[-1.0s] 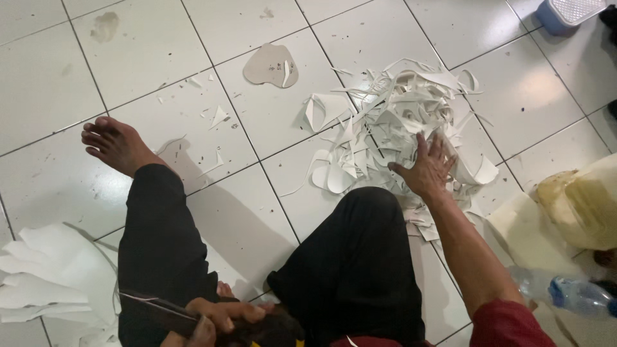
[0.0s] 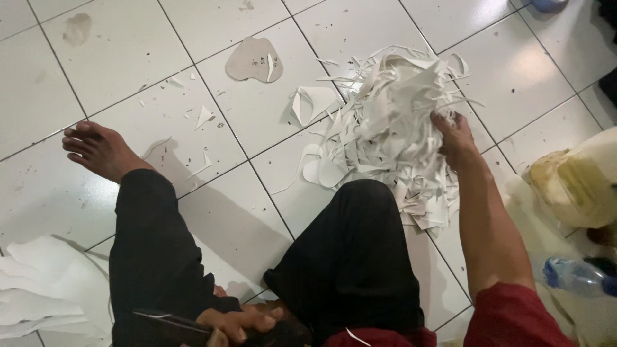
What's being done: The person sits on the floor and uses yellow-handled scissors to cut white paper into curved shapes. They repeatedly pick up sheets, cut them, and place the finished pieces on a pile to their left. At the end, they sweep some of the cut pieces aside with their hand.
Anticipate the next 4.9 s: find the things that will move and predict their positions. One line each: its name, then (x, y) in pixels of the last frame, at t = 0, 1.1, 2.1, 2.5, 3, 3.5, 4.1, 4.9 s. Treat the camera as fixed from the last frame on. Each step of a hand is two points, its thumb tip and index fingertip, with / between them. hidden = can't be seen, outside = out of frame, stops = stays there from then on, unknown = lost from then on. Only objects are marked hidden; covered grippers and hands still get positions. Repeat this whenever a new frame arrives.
yellow-handled scissors: (204, 329) (202, 338) (242, 338) outside hidden hidden outside outside
heap of white paper scraps: (390, 130) (387, 128) (387, 133) (394, 129) (387, 127) (387, 127) (402, 139) (395, 129)
left hand: (187, 343)/(238, 335) (89, 149)/(72, 130) (103, 157)/(75, 129) (108, 170)/(65, 146) (89, 196)/(58, 172) (77, 206)/(56, 189) (71, 180)/(47, 168) (102, 182)/(56, 159)
right hand: (432, 114)/(450, 112) (407, 125)/(405, 123) (280, 187)/(286, 184) (328, 127)/(336, 123) (182, 207)/(179, 180) (152, 137)/(155, 114) (361, 124)/(369, 113) (337, 129)/(343, 114)

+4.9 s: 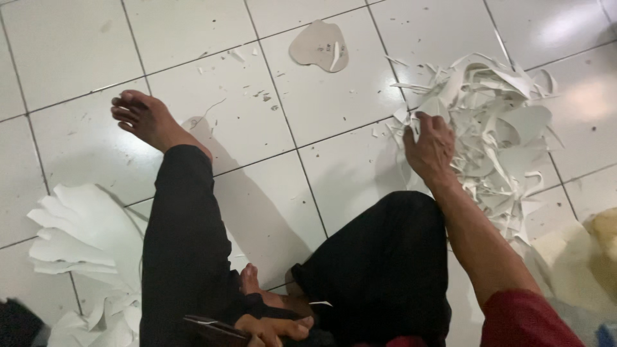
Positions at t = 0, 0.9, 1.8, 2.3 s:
heap of white paper scraps: (477, 140) (414, 135) stops
left hand: (156, 137)/(120, 106) (160, 161)/(123, 131) (166, 156)/(119, 127) (131, 171)/(123, 123)
right hand: (407, 128)/(416, 113) (199, 87)/(204, 62) (174, 127)/(164, 105) (240, 44)/(255, 20)

